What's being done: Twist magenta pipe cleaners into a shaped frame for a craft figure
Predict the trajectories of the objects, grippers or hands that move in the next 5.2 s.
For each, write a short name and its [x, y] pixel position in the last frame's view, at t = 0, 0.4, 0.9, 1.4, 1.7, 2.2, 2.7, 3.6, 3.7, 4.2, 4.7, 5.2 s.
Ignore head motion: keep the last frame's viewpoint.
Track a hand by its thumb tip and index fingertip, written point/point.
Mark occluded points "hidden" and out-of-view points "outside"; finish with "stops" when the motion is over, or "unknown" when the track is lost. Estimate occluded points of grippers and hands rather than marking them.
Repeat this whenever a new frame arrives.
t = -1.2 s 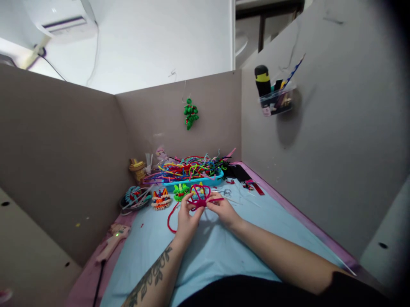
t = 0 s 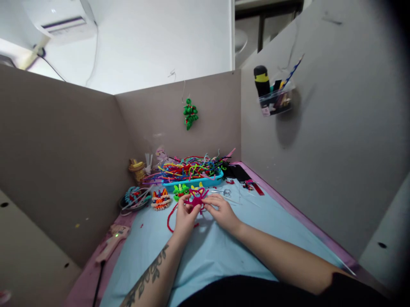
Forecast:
left hand: [200, 205]/[191, 197] [203, 208]/[195, 198] [204, 209]/[196, 200] [203, 208]/[196, 200] [204, 209]/[196, 200] [205, 208]/[197, 201] [205, 209]/[197, 202] [207, 211]/[198, 200] [203, 208]/[194, 198] stops
right hand: [205, 206]/[201, 201] [206, 205]/[206, 209] [207, 204]/[208, 209] [209, 211]/[203, 211] [207, 210]/[205, 212] [206, 206]/[206, 207] [206, 206]/[209, 208] [207, 203]/[210, 207] [208, 200]/[211, 205] [206, 201]/[208, 204] [208, 201]/[213, 198] [208, 201]/[206, 203]

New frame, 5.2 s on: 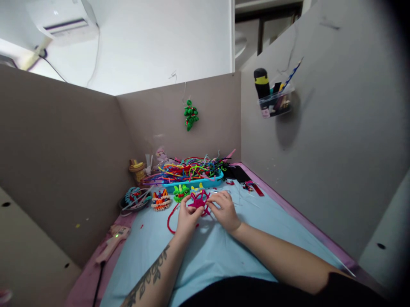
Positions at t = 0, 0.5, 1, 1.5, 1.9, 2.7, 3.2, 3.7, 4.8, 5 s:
right hand: [208, 202]/[206, 203] [208, 203]/[205, 202] [207, 204]/[205, 206] [208, 206]/[208, 211] [206, 206]/[206, 207] [210, 209]/[206, 209] [211, 210]/[205, 208] [210, 208]/[206, 207] stops

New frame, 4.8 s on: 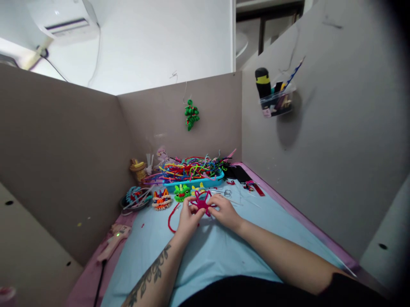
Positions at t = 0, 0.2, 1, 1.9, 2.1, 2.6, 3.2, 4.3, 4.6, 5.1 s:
right hand: [209, 207]/[207, 208] [209, 206]/[208, 208] [207, 207]/[212, 211] [209, 205]/[204, 202] [210, 205]/[203, 201] [208, 205]/[202, 201] [210, 203]/[204, 201] [210, 206]/[208, 209] [209, 207]/[208, 210] [212, 199]/[210, 199]

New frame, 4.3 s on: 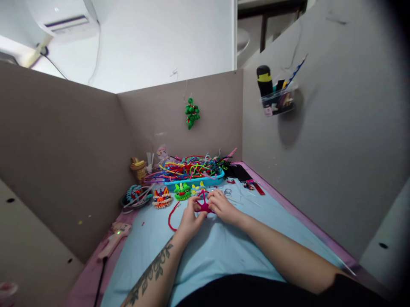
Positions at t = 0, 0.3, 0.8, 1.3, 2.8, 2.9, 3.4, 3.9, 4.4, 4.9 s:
magenta pipe cleaner frame: [204, 204] [203, 204] [200, 199] [202, 201] [202, 199] [202, 199] [204, 195] [201, 197] [204, 200] [206, 194]
left hand: [204, 212]/[200, 200] [203, 210]/[200, 199] [201, 205]/[194, 196] [205, 209]/[198, 198] [202, 205]/[194, 193] [203, 206]/[193, 193] [206, 208]/[204, 206] [204, 207]/[203, 211] [201, 204]/[202, 203] [198, 202]/[198, 199]
right hand: [210, 204]/[208, 208] [209, 205]/[208, 209] [212, 198]/[210, 198] [206, 205]/[207, 207] [206, 202]/[210, 208] [208, 200]/[214, 206] [208, 199]/[209, 202] [206, 201]/[207, 206] [208, 201]/[208, 202] [212, 200]/[209, 201]

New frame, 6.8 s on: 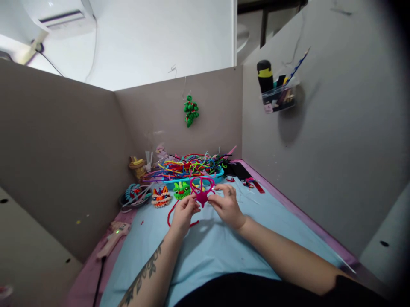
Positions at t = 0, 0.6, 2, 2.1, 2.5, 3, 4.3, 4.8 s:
magenta pipe cleaner frame: [202, 192] [201, 194] [195, 195] stops
left hand: [195, 200]/[197, 196] [200, 202]/[197, 196] [197, 202]/[193, 196] [197, 202]/[193, 196] [196, 201]/[192, 197] [194, 199]/[189, 196] stops
right hand: [211, 200]/[208, 200] [207, 205]/[205, 205] [217, 180]/[216, 178] [215, 178]/[215, 176] [211, 176]/[211, 176] [213, 173]/[214, 175] [196, 180]/[193, 182] [216, 165]/[212, 164]

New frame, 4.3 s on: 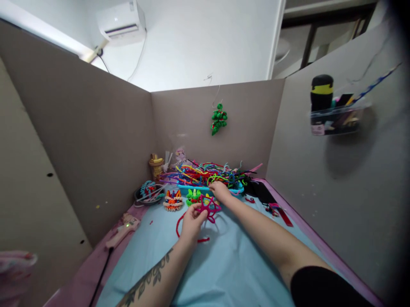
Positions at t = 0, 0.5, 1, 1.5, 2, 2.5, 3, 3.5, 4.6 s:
right hand: [211, 189]/[208, 191] [237, 179]/[233, 177] [235, 175]/[229, 174] [234, 185]/[228, 185] [230, 188]/[230, 190] [230, 185]/[227, 185] [245, 168]/[242, 163] [220, 188]/[226, 188] unknown

